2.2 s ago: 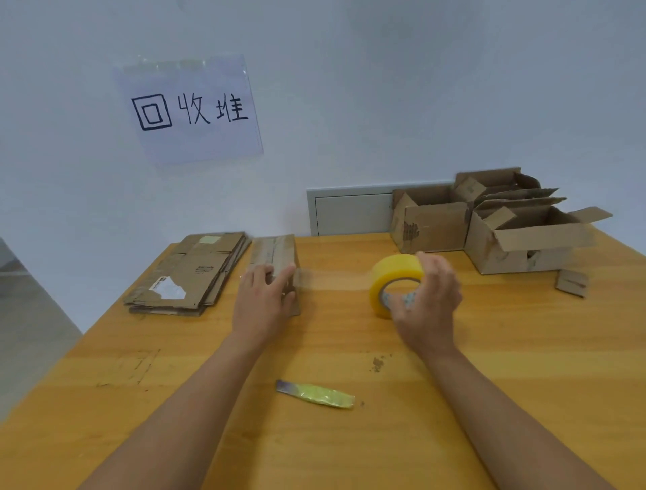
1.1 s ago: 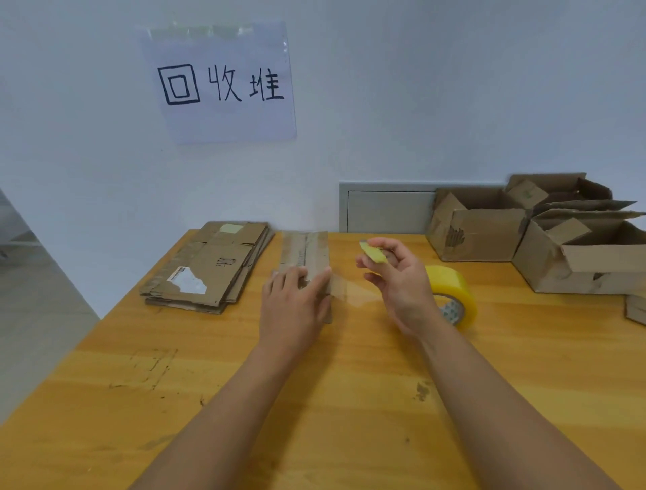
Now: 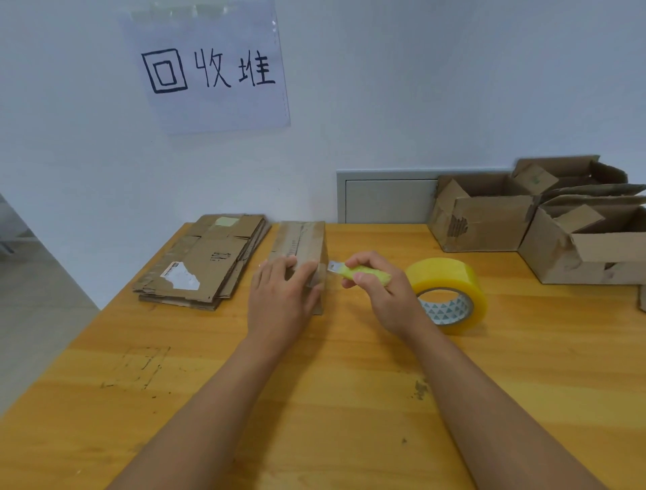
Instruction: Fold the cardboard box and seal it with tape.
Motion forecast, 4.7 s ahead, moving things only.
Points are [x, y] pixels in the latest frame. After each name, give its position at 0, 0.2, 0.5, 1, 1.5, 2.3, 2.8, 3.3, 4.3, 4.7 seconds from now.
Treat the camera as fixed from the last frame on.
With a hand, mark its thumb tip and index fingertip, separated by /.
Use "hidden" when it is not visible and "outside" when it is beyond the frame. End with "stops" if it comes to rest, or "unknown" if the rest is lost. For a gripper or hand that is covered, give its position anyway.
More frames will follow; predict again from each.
small cardboard box with barcode shipping label: [301, 257] [301, 256] [301, 256] [302, 258] [301, 258] [300, 257] [301, 258] [301, 258] [294, 264] [300, 283]
yellow-green utility knife: [360, 273] [358, 275] [357, 278] [356, 279] [356, 280] [353, 279] [352, 289] [342, 348] [344, 385] [344, 385]
left hand: [317, 289]/[309, 271] [317, 289]/[309, 270] [315, 290]/[308, 269] [305, 291]/[307, 264] [303, 291]/[307, 265] [309, 283]/[306, 266] [306, 287]/[305, 267] [301, 283]/[309, 261] [304, 295]/[264, 254] [283, 332]/[264, 282]
right hand: [354, 273]/[343, 269] [350, 273]/[341, 270] [344, 274]/[332, 271] [343, 282]/[330, 270] [341, 282]/[331, 269] [357, 279]/[333, 265] [362, 288]/[332, 281] [359, 349]/[350, 341] [309, 303]/[322, 260] [336, 316]/[331, 277]

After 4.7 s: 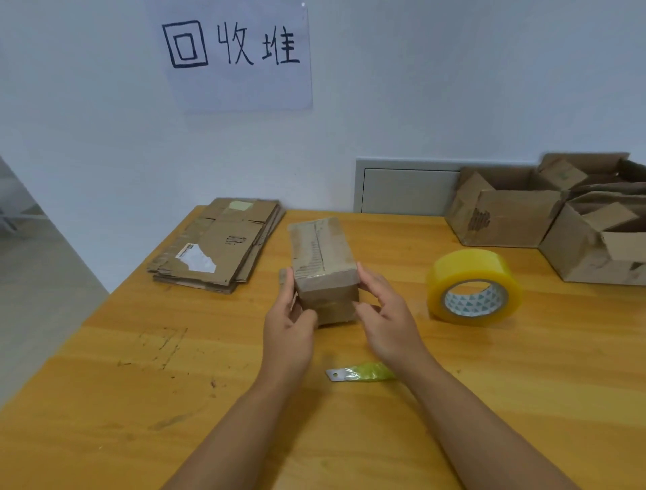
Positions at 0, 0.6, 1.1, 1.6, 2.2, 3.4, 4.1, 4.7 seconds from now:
left hand: [305, 318]/[286, 267] [317, 278]/[317, 269] [319, 289]/[312, 274] [311, 293]/[311, 275] [292, 292]/[309, 271] [301, 298]/[299, 278] [302, 291]/[310, 277] [291, 295]/[308, 290]
right hand: [359, 304]/[355, 264] [352, 272]/[345, 268] [346, 289]/[348, 270] [360, 290]/[351, 267] [368, 284]/[353, 265] [358, 285]/[353, 264] [358, 287]/[349, 264] [363, 261]/[369, 231]

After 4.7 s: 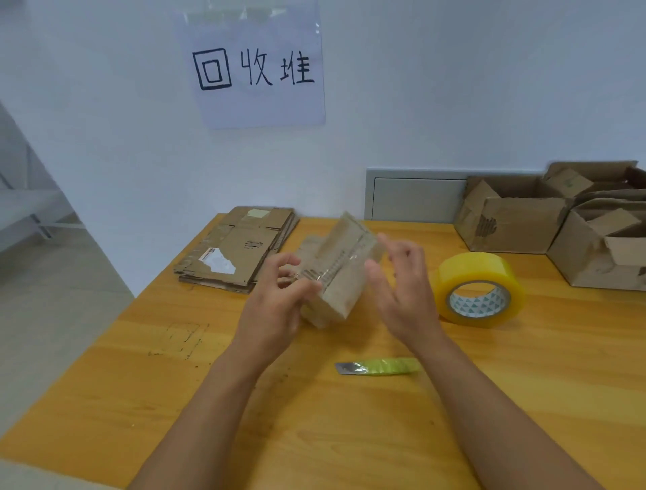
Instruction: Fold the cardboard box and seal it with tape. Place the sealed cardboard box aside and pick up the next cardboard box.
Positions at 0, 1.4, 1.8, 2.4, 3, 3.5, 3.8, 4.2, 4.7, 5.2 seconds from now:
small cardboard box with barcode shipping label: [334, 270] [347, 258] [416, 239] [514, 299] outside [645, 309] [610, 299] [557, 266] [538, 250] [542, 251]
left hand: [303, 292]/[319, 287] [293, 275]/[299, 285] [337, 289]/[351, 259] [498, 292]/[445, 292] [644, 273]/[622, 325] [582, 311]/[593, 309] [603, 358]/[598, 322] [585, 322]/[545, 273] [571, 317]/[539, 273] [539, 302]/[515, 263]
right hand: [369, 262]/[376, 235] [406, 277]/[407, 308] [467, 300]/[470, 273] [622, 292]/[593, 306] outside outside outside [587, 341]/[581, 285] [558, 318]/[563, 277] [588, 272]/[591, 246]

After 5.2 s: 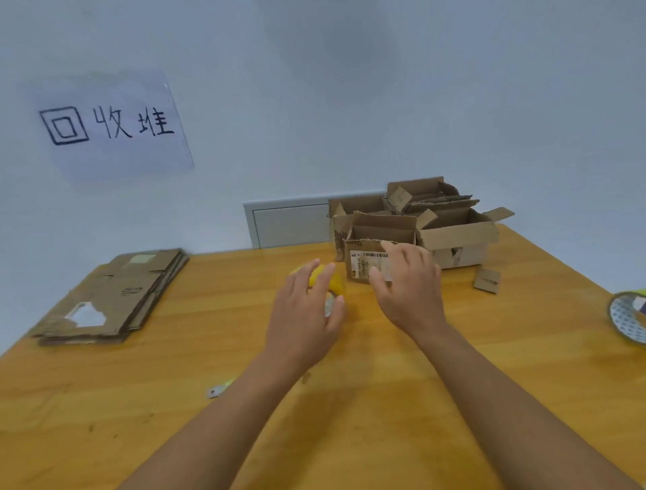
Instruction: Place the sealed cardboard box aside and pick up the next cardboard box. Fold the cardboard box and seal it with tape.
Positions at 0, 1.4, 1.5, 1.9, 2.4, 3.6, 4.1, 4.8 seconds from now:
cardboard box with torn white label: [109, 293] [100, 279] [99, 270] [137, 303] [167, 335] [185, 328] [191, 327] [192, 330]
left hand: [341, 296]/[331, 268] [58, 312]/[77, 290] [35, 293]/[46, 271] outside [35, 339]/[25, 316] [74, 333]/[86, 328] [97, 322]/[72, 269] [98, 322]/[106, 300]
right hand: [377, 266]/[384, 246] [155, 350]/[172, 325] [156, 351]/[172, 326] [146, 311]/[219, 265] [161, 338]/[202, 275] [205, 298]/[200, 289] [203, 296]/[215, 243] [196, 299]/[197, 282]

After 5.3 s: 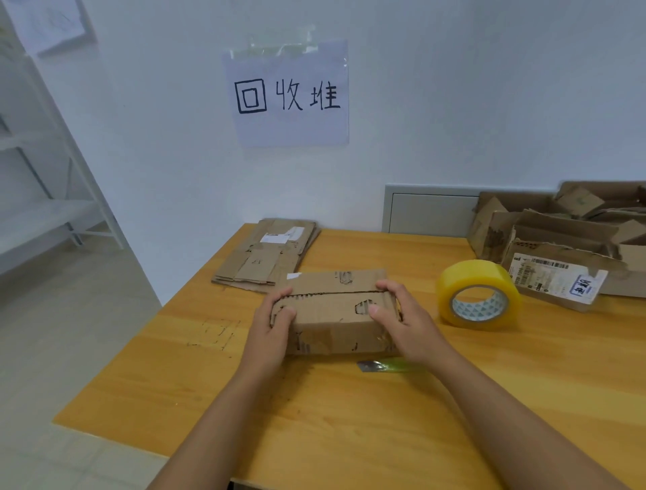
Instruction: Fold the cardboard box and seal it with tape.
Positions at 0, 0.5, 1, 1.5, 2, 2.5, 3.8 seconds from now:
cardboard box with torn white label: [334, 312] [344, 302] [346, 302] [349, 300] [348, 301] [351, 276] [348, 287]
left hand: [290, 304]/[295, 284] [306, 288]/[308, 276] [354, 303]/[330, 283] [354, 301]/[339, 276] [309, 271]/[307, 266] [310, 305]/[300, 266] [315, 276]/[291, 254]
right hand: [370, 305]/[373, 285] [376, 295]/[380, 274] [372, 305]/[375, 276] [392, 283]/[400, 266] [381, 288]/[385, 275] [390, 303]/[395, 270] [383, 277]/[393, 259]

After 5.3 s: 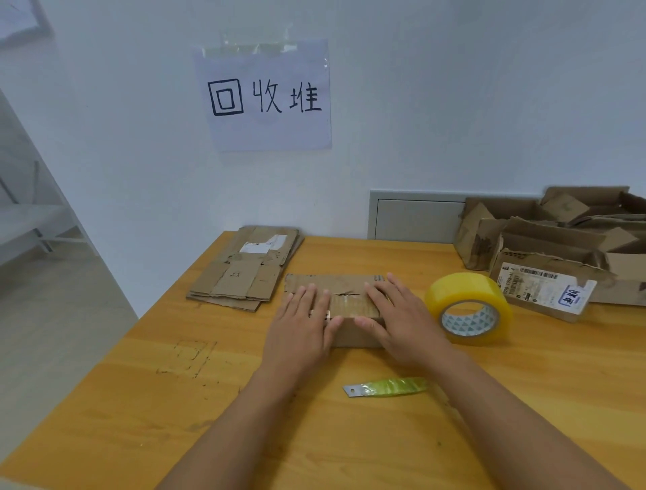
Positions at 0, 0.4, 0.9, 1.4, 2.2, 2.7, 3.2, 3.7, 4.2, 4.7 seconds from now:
cardboard box with torn white label: [336, 309] [335, 309] [334, 306] [335, 306] [356, 316] stops
large yellowish roll of clear packing tape: [468, 308] [468, 308] [466, 312] [464, 309] [391, 268] [382, 273] [372, 271] [386, 269] [364, 269] [361, 270]
left hand: [336, 313]/[321, 302] [341, 318]/[332, 302] [347, 318]/[334, 295] [347, 318]/[335, 295] [333, 282]/[350, 291] [337, 276]/[340, 289] [327, 281]/[332, 287] [312, 277]/[311, 281] [297, 285]/[299, 285] [293, 294]/[299, 301]
right hand: [359, 315]/[365, 283] [365, 306]/[374, 273] [425, 295]/[442, 284] [427, 292]/[448, 276] [391, 232]/[396, 241] [379, 237]/[386, 242] [381, 290]/[390, 257] [402, 275]/[405, 248] [376, 273]/[385, 230] [374, 271]/[385, 226]

